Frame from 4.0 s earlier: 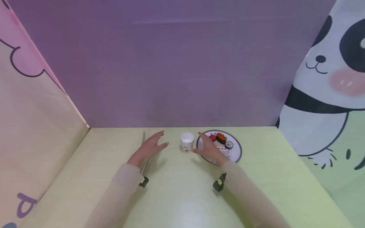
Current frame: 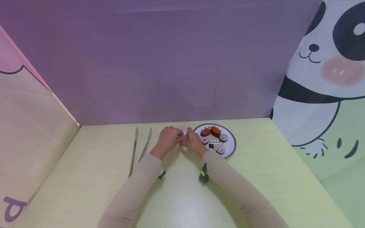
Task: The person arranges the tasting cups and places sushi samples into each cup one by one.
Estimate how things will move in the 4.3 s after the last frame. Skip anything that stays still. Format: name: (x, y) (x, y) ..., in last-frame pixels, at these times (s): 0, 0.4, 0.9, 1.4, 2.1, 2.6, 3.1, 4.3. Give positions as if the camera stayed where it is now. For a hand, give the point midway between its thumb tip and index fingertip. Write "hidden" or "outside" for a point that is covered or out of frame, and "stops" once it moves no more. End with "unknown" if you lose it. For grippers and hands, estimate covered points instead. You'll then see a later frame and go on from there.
white patterned paper cup: (182, 133) (182, 133) (180, 129) (174, 126) (166, 127) (164, 132) (165, 136) hidden
left hand: (184, 136) (183, 135) (181, 130) (176, 128) (167, 129) (167, 133) (168, 137) (172, 135)

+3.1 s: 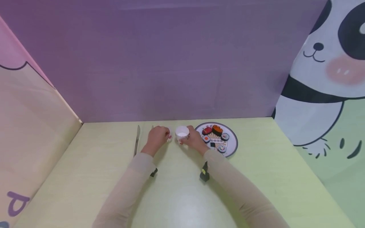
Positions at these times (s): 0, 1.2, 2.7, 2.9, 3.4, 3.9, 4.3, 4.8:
white patterned paper cup: (182, 134) (182, 134) (183, 133) (183, 133) (183, 131) (181, 128) (176, 125) (169, 128)
left hand: (169, 136) (174, 133) (183, 138) (182, 138) (183, 134) (181, 130) (177, 128) (170, 130)

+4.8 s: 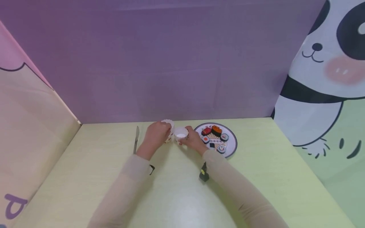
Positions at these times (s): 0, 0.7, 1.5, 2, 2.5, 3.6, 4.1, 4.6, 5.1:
white patterned paper cup: (168, 129) (166, 138) (166, 144) (166, 145) (162, 144) stops
left hand: (169, 131) (168, 141) (168, 147) (170, 147) (174, 141) (184, 138) stops

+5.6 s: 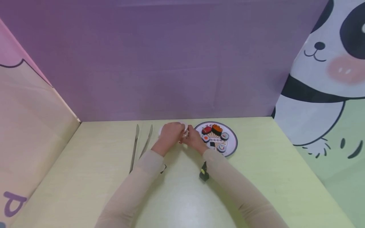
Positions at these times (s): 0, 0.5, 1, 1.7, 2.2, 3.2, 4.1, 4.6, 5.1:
white patterned paper cup: (182, 130) (179, 127) (177, 133) (179, 144) (181, 151) stops
left hand: (182, 133) (180, 132) (179, 138) (181, 148) (181, 157) (181, 154) (182, 141) (183, 137) (183, 138)

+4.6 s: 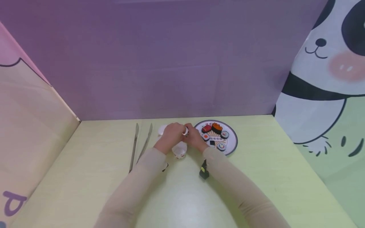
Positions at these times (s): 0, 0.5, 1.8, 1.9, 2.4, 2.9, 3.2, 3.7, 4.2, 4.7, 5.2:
white patterned paper cup: (183, 132) (183, 132) (183, 131) (183, 131) (182, 130) (179, 128) (172, 129) (164, 140) (161, 149) (162, 154) (162, 154)
left hand: (183, 136) (182, 136) (181, 136) (181, 136) (181, 135) (176, 131) (172, 131) (162, 139) (165, 152) (167, 156) (167, 155)

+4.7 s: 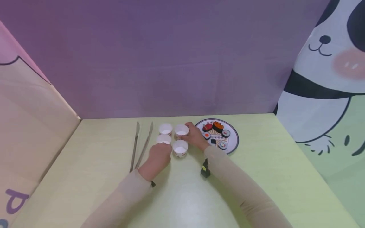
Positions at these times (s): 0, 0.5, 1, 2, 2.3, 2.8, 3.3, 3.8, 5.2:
left hand: (167, 155) (167, 154) (173, 145) (180, 135) (182, 135) (180, 135) (180, 136) (181, 136) (180, 130)

